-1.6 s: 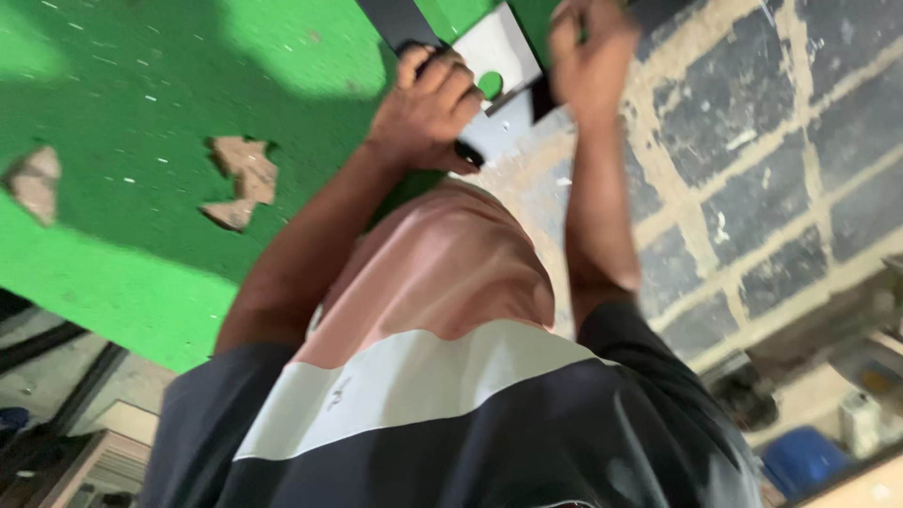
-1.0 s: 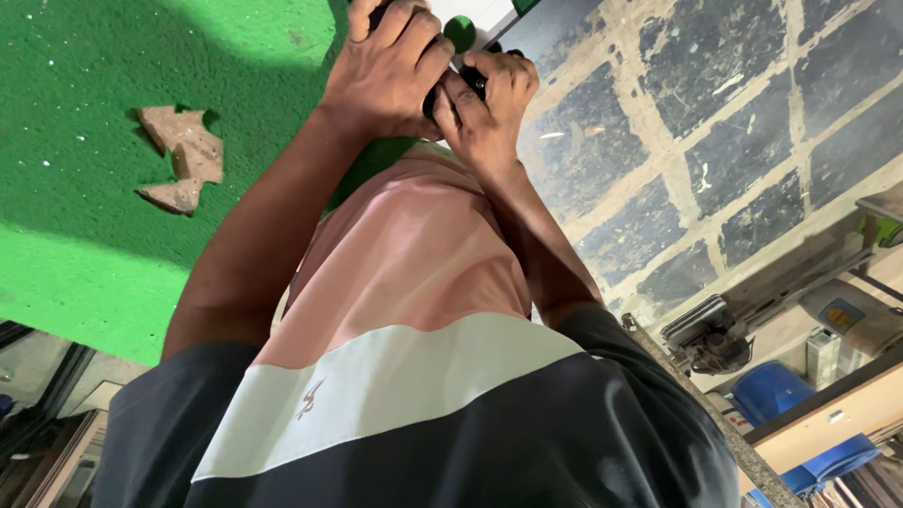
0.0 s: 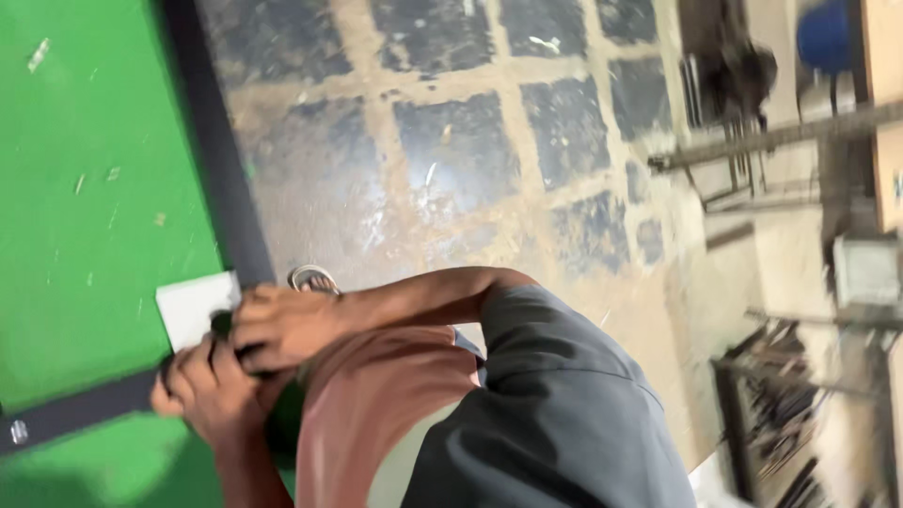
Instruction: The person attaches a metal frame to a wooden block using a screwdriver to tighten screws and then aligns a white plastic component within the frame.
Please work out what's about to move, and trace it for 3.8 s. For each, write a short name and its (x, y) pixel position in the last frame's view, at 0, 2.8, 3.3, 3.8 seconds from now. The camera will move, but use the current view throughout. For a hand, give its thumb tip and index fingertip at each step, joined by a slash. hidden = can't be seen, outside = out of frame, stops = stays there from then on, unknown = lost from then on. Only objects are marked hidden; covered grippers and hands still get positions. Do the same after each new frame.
left hand: (291, 353)/(220, 334) (291, 370)/(221, 349) (302, 379)/(230, 356) (283, 366)/(233, 353)

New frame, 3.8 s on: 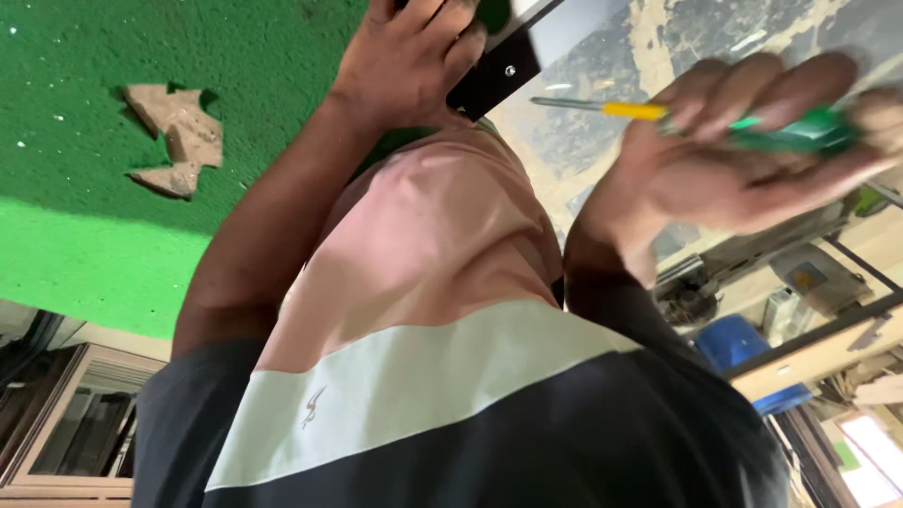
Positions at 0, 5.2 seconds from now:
green-handled screwdriver: (713, 121) (522, 103)
left hand: (461, 104)/(462, 34) (462, 126)/(466, 40)
right hand: (838, 173)/(803, 117) (512, 100)/(528, 108)

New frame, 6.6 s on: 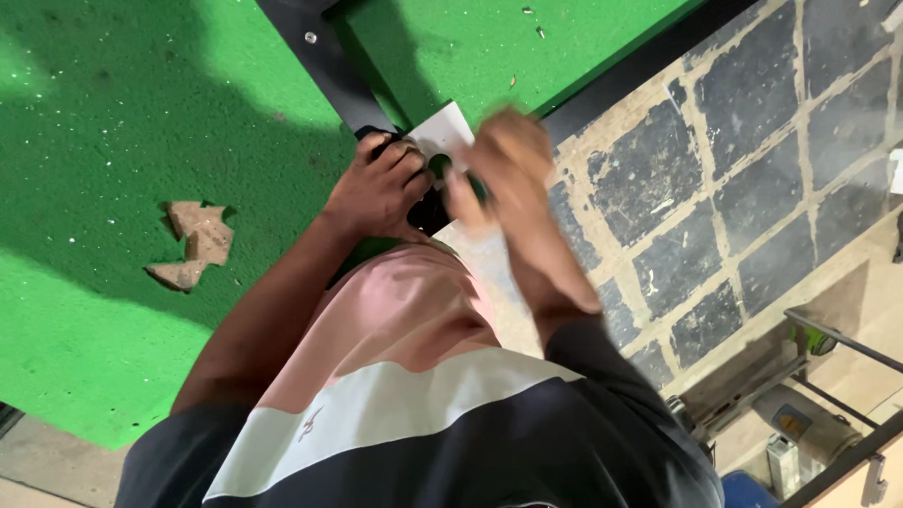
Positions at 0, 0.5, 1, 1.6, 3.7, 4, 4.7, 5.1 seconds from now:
green-handled screwdriver: (476, 188) outside hidden hidden hidden hidden hidden hidden
yellow-handled screwdriver: hidden hidden (660, 131) (523, 226) hidden hidden hidden hidden

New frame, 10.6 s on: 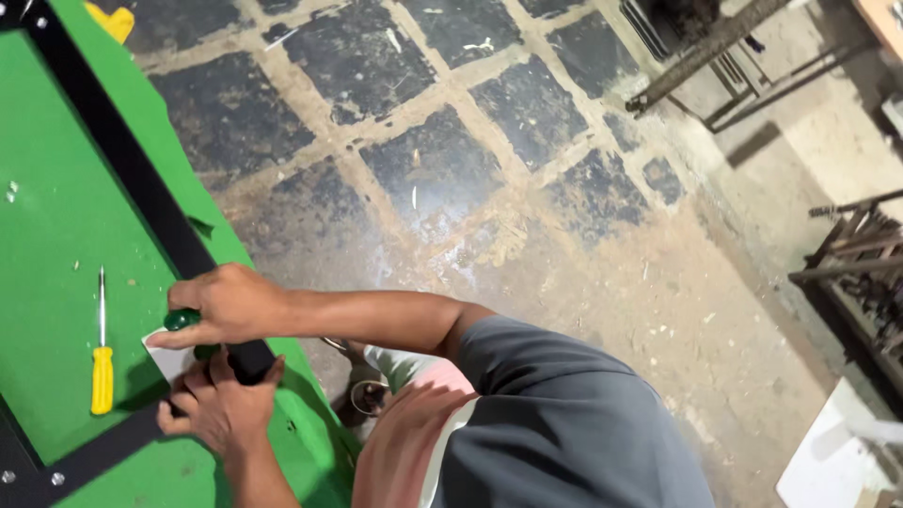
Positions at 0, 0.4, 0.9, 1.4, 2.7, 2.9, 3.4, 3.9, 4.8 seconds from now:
green-handled screwdriver: (183, 320) (185, 364) (195, 339) (209, 337) (200, 343) (210, 335) (198, 347) (211, 341) (205, 343)
left hand: (279, 356)/(222, 362) (235, 368)/(179, 366) (277, 357)/(219, 352) (275, 376)/(217, 359) (281, 370)/(225, 360) (281, 370)/(222, 359) (280, 373)/(217, 361) (273, 372)/(216, 361) (280, 371)/(225, 358)
right hand: (168, 342)/(181, 310) (142, 372)/(156, 362) (204, 358)/(193, 331) (171, 339)/(181, 330) (199, 335)/(186, 322) (177, 327)/(198, 314) (182, 336)/(170, 316) (186, 325)/(191, 323) (181, 329)/(193, 323)

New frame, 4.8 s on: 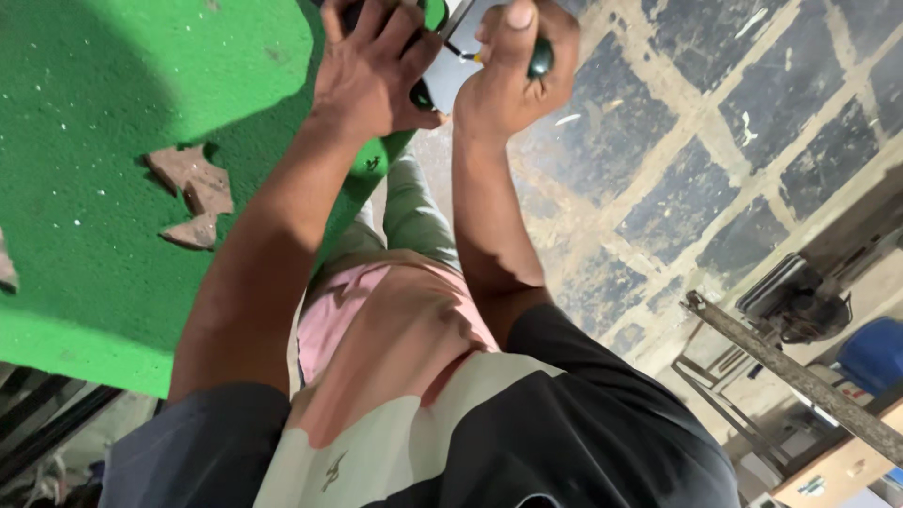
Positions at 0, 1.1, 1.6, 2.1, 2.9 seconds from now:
green-handled screwdriver: (508, 56) (528, 42) (532, 36) (535, 43) (538, 28)
small silver screw: (461, 56) (465, 38) (467, 46) (469, 54) hidden
left hand: (432, 121)/(431, 43) (437, 116)/(432, 35) (436, 120)/(433, 40) (433, 115)/(429, 40) (451, 115)/(391, 83)
right hand: (535, 20)/(528, 22) (534, 12)/(515, 42) (498, 90)/(513, 84) outside/(546, 31) (548, 27)/(509, 29)

